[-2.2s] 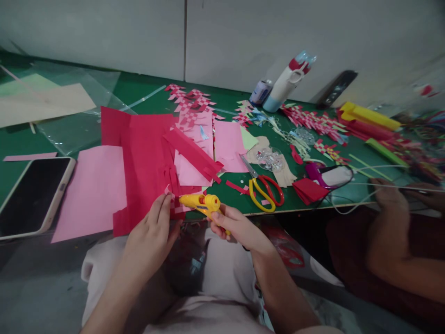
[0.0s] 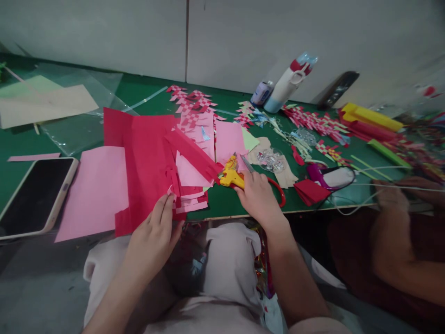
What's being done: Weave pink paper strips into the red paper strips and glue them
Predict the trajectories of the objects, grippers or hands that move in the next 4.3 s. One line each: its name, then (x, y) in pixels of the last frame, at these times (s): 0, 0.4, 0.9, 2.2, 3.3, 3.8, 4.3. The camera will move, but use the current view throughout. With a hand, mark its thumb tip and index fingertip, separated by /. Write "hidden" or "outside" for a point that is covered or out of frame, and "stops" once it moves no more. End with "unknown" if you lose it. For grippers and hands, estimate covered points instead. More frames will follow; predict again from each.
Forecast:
left hand: (180, 221)/(176, 194) (176, 214)/(174, 197) (177, 214)/(177, 197) (179, 215)/(177, 199) (173, 219)/(179, 203) (170, 221)/(181, 204) (173, 219)/(180, 201)
right hand: (239, 185)/(243, 172) (193, 200)/(189, 199) (193, 203)/(189, 202) (194, 204)/(190, 205) (189, 196)/(197, 199) (193, 194)/(197, 198) (194, 194)/(197, 198)

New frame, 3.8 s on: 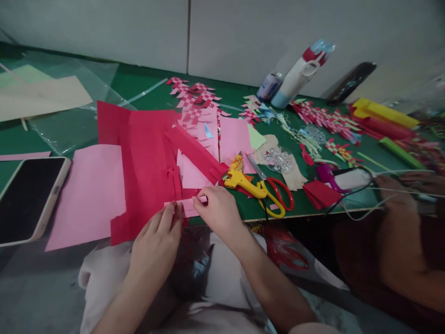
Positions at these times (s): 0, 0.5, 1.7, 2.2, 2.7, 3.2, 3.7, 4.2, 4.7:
left hand: (171, 227)/(182, 208) (173, 226)/(181, 205) (177, 225)/(185, 204) (170, 240)/(178, 225) (172, 243)/(179, 225) (172, 242)/(179, 225) (173, 242)/(179, 224) (164, 235)/(170, 220) (172, 215)/(167, 205)
right hand: (195, 197)/(199, 201) (196, 197)/(199, 201) (200, 207)/(194, 204) (199, 212)/(191, 204) (189, 214)/(179, 203) (191, 211)/(181, 201) (198, 214)/(180, 203) (192, 218)/(179, 204) (204, 222)/(183, 204)

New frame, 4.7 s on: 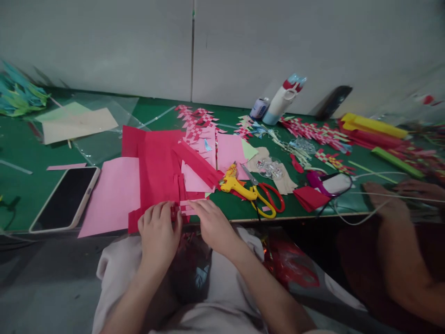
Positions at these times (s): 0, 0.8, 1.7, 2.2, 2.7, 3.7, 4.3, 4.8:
woven pink and red paper strips: (183, 204) (183, 198) (182, 207) (176, 217) (167, 215) (153, 214) (171, 228) (160, 221)
left hand: (177, 212)/(173, 204) (172, 200)/(156, 178) (169, 215)/(150, 174) (162, 223)/(148, 179) (151, 221)/(139, 178) (133, 216)/(125, 176) (155, 230)/(154, 191) (144, 225)/(140, 189)
right hand: (204, 218)/(187, 203) (197, 200)/(194, 192) (167, 232)/(182, 231) unknown

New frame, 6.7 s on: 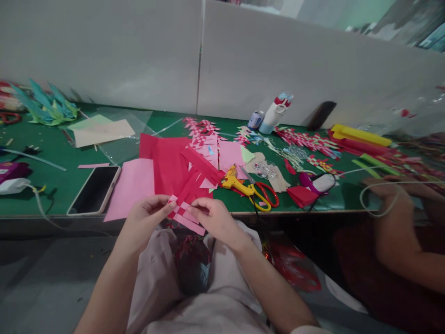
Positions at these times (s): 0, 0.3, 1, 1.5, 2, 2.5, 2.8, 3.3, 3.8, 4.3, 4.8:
left hand: (175, 204)/(173, 200) (175, 202)/(172, 199) (171, 200)/(167, 197) (171, 201)/(167, 198) (171, 202)/(167, 199) (174, 203)/(170, 199) (174, 203)/(170, 198) (182, 206)/(179, 204) (188, 211)/(185, 211) (189, 210)/(187, 209) (185, 209)/(183, 214)
right hand: (187, 208)/(187, 215) (189, 205)/(192, 209) (197, 209)/(196, 207) (196, 209)/(200, 209) (199, 205)/(205, 205) (191, 204)/(189, 204) (190, 206)/(188, 209) (189, 202)/(191, 206) (193, 200)/(193, 203) (194, 203)/(196, 207) (209, 191)/(212, 197)

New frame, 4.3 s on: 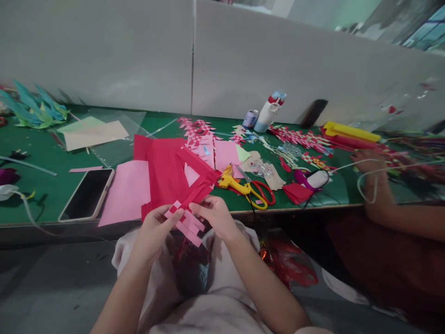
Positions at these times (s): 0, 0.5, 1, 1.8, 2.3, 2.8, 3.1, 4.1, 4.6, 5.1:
woven pink and red paper strips: (184, 212) (183, 215) (178, 200) (186, 218) (193, 222) (165, 216) (182, 193) stops
left hand: (185, 212)/(183, 211) (181, 211)/(179, 216) (180, 202)/(176, 199) (167, 218)/(171, 212) (183, 234)/(184, 233) (156, 218)/(153, 215) (177, 194)/(168, 195) (175, 186)/(173, 190) (175, 180)/(174, 183) (169, 183)/(166, 186)
right hand: (190, 204)/(193, 208) (205, 192)/(208, 197) (216, 185)/(213, 195) (192, 209)/(195, 214) (193, 208)/(195, 214) (199, 214)/(202, 225) (196, 230)/(196, 229) (185, 180)/(187, 185) (184, 181)/(183, 185) (183, 181)/(181, 184)

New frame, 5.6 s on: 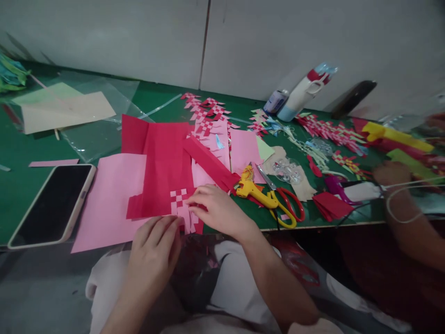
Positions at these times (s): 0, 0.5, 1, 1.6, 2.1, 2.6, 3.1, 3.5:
left hand: (176, 233)/(182, 220) (183, 235)/(186, 223) (184, 234)/(189, 226) (186, 234)/(191, 226) (184, 233)/(189, 225) (179, 219)/(178, 215) (173, 197)/(170, 198) (182, 214)/(181, 211)
right hand: (191, 207)/(186, 205) (193, 217)/(185, 206) (194, 221)/(186, 205) (205, 212)/(184, 203) (205, 207)/(188, 198) (191, 214)/(187, 199) stops

